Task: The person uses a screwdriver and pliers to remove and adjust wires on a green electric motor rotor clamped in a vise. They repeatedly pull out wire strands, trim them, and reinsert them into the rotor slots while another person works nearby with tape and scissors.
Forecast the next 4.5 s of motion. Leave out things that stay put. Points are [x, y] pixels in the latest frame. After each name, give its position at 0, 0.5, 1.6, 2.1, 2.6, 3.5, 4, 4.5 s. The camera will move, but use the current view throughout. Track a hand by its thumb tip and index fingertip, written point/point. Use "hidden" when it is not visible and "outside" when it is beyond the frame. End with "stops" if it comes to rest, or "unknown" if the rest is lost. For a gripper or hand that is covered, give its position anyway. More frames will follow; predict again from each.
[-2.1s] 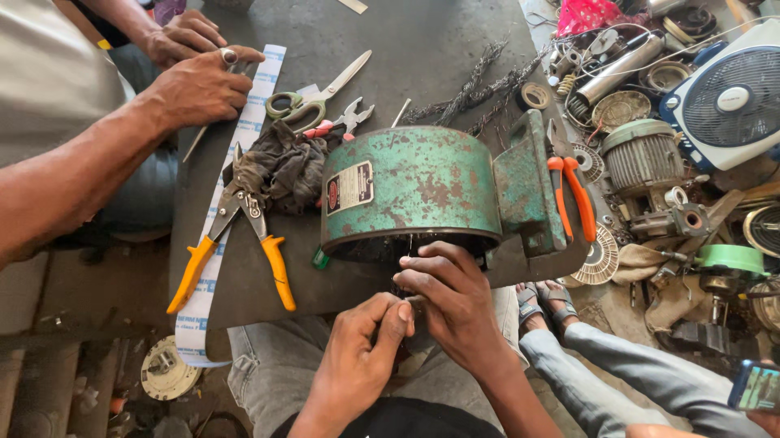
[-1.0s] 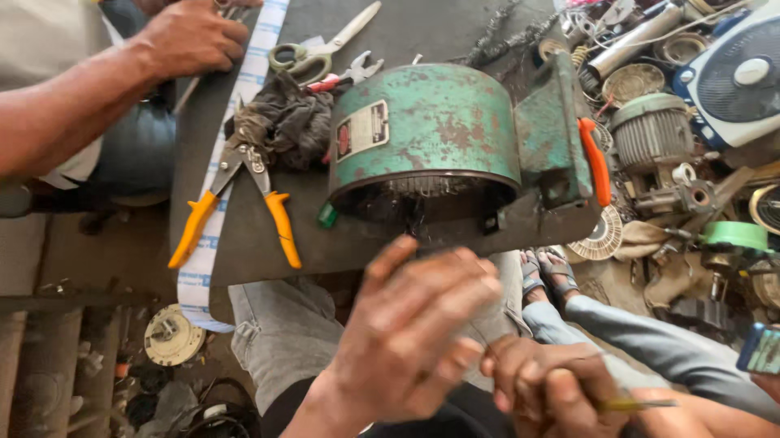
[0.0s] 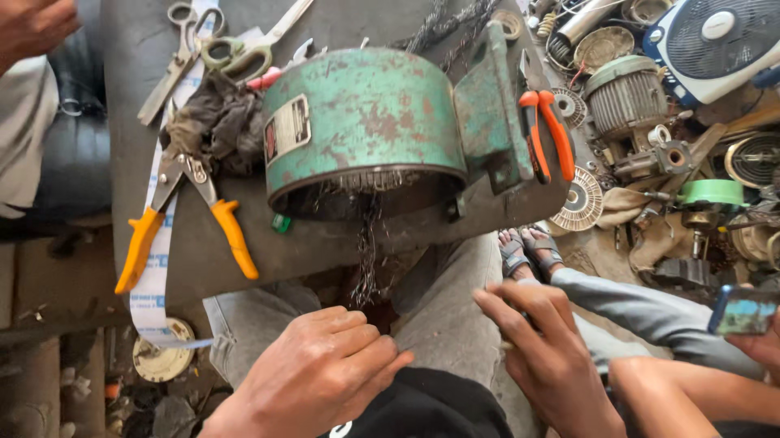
small yellow-handled screwdriver: [612, 328] [640, 315] [433, 251] [400, 222] [415, 238] [475, 330] [472, 332] [470, 334]
thin dark wire strand: hidden hidden hidden hidden hidden [423, 300] [283, 278] [421, 372]
left hand: [400, 359]/[365, 365] [352, 274]/[350, 262] [395, 242]/[367, 210] [394, 251]/[376, 223] [394, 260]/[379, 241] [366, 319]/[395, 315] [292, 288]/[357, 283] [300, 228]/[356, 224]
right hand: [512, 338]/[480, 290] [614, 274]/[626, 266] [422, 243]/[425, 219] [400, 218]/[400, 204] [390, 224]/[390, 192] [440, 305]/[428, 280] [417, 318]/[409, 302] [430, 350]/[423, 327]

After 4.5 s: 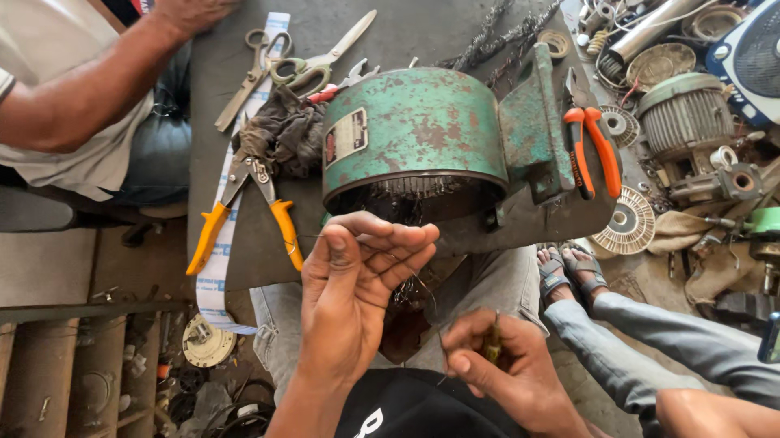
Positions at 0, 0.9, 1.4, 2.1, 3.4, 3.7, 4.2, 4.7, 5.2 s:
small yellow-handled screwdriver: [494, 343] hidden hidden hidden [435, 245] [447, 240] [436, 237] [437, 239] [444, 244]
thin dark wire strand: [444, 378] [489, 345] hidden hidden hidden hidden hidden hidden hidden
left hand: [337, 231]/[387, 229] [429, 217]/[473, 250] [324, 166]/[375, 176] [309, 280]/[338, 281] [403, 265]/[396, 218] [405, 264]/[397, 219] [405, 262]/[399, 217] stops
right hand: [454, 357]/[446, 334] [534, 382]/[528, 371] [628, 363]/[621, 333] [564, 200]/[578, 182] [418, 232]/[420, 218] [434, 229]/[438, 217] [431, 233]/[433, 218] [426, 229]/[428, 213] [434, 231]/[438, 221]

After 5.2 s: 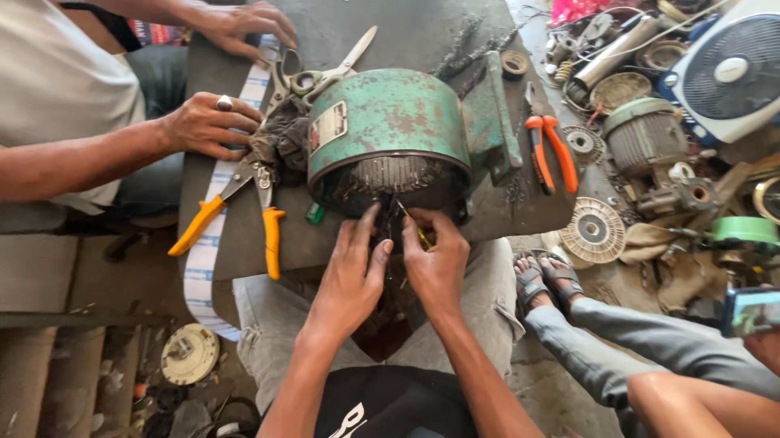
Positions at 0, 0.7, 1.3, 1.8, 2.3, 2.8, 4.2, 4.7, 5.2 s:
small yellow-handled screwdriver: [419, 231] [422, 224] [424, 241] [427, 247] [400, 245] [388, 243] [531, 381] [582, 269] [550, 231]
left hand: [384, 240]/[372, 201] [388, 240]/[387, 207] [394, 241]/[390, 205] [385, 218]/[393, 224] [376, 236]/[385, 243] [367, 338]/[361, 335] [406, 333]/[380, 332] [361, 265]/[364, 242] [363, 258]/[360, 233]
right hand: [410, 219]/[414, 210] [415, 220]/[417, 208] [411, 236]/[411, 225] [407, 239]/[411, 215] [397, 242]/[392, 211] [387, 238]/[385, 216] [555, 384]/[526, 346] [563, 260]/[568, 248] [532, 217]/[538, 213]

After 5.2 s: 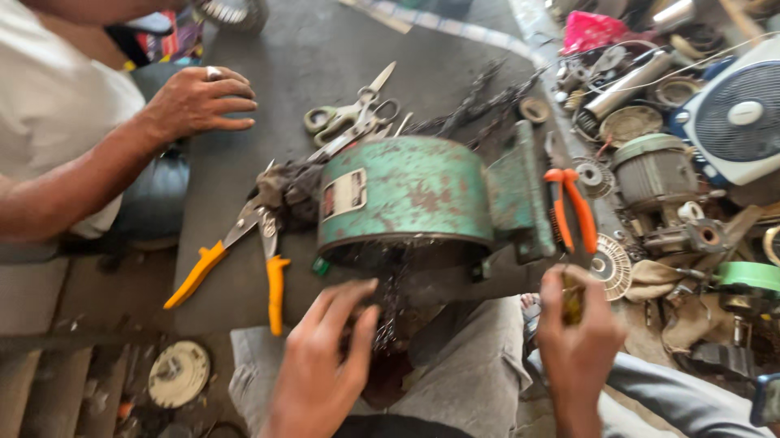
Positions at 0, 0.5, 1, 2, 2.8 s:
small yellow-handled screwdriver: [569, 296] [444, 292] [464, 330] outside [665, 420]
left hand: [369, 318]/[367, 289] [416, 266]/[397, 248] [399, 296]/[396, 293] [412, 424]/[426, 411] [297, 338]/[298, 327]
right hand: [550, 279]/[556, 273] [436, 288]/[441, 274] [449, 323]/[456, 309] [485, 396]/[509, 388] [647, 372]/[653, 363]

